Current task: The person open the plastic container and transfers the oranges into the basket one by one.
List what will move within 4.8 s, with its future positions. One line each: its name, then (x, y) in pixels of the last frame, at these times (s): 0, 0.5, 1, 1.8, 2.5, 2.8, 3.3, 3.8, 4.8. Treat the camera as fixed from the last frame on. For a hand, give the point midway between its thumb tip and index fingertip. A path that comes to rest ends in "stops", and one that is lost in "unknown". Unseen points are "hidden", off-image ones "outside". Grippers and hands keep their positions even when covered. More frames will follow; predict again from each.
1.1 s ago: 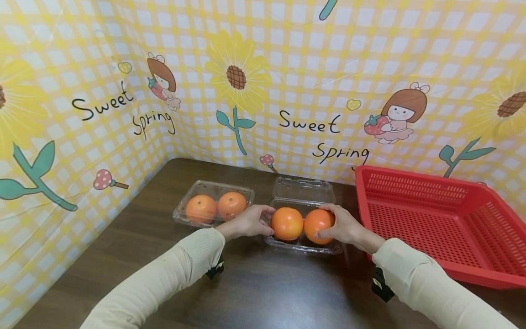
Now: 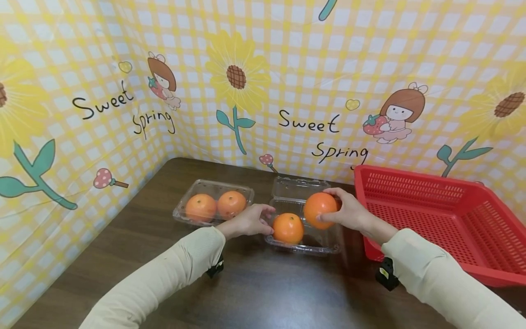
orange: (321, 210) (320, 197) hidden (381, 169) (397, 172) (396, 175) (391, 182) (386, 188) (379, 193)
right hand: (311, 203) (320, 189) (337, 172) (370, 159) (385, 165) (387, 169) (382, 177) (379, 183) (369, 192)

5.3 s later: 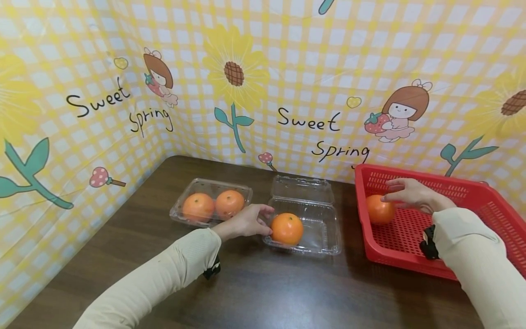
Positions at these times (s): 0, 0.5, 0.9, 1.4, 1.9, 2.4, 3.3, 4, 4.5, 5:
right hand: (372, 190) (375, 181) (371, 174) (352, 173) (327, 182) (298, 197) (282, 214) (279, 220) (277, 222) (276, 225)

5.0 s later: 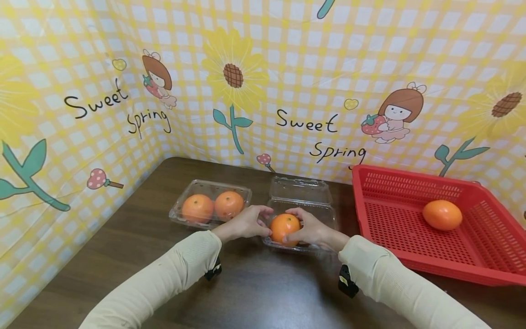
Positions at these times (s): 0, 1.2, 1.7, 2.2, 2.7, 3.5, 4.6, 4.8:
orange: (285, 229) (289, 216) (304, 198) (333, 176) (358, 166) (385, 166) (393, 177) (392, 180)
right hand: (275, 225) (279, 210) (296, 192) (325, 171) (352, 161) (381, 161) (385, 173) (384, 174)

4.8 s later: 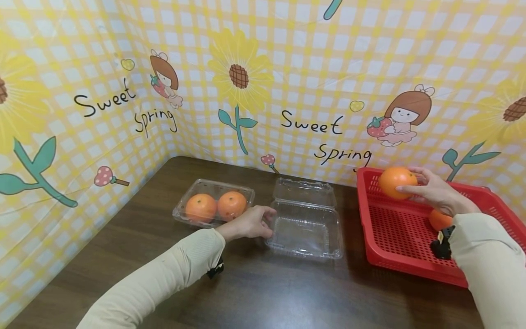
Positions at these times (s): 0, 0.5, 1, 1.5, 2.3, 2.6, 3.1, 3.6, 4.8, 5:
orange: (398, 183) (392, 190) (389, 198) (385, 206) stops
clear plastic clamshell container: (305, 219) (305, 220) (305, 220) (305, 219) (305, 219) (306, 220) (306, 220) (306, 218) (307, 207) (307, 207)
right hand: (390, 177) (384, 184) (380, 192) (383, 183) (390, 166) (388, 165) (370, 171) (357, 178) (341, 180) (338, 180)

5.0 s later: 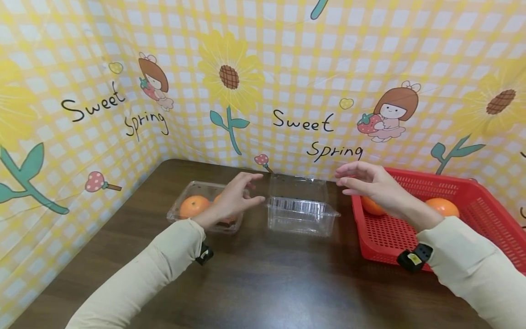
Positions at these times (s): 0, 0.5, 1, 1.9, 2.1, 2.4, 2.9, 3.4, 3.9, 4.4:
left hand: (255, 186) (236, 186) (208, 184) (179, 196) (175, 200) (174, 204) (175, 211) stops
right hand: (329, 178) (316, 180) (293, 185) (247, 200) (236, 207) (227, 217) (225, 221) stops

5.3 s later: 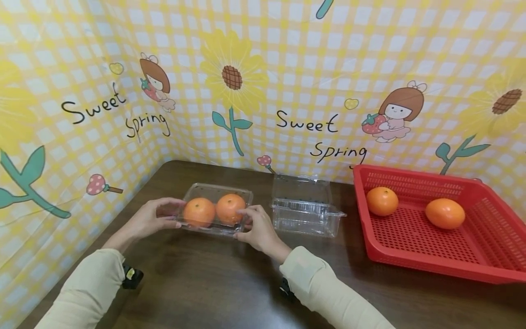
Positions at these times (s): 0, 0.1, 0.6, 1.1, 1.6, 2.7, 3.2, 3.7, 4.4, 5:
left hand: (177, 213) (178, 212) (179, 213) (179, 211) (177, 211) (171, 220) stops

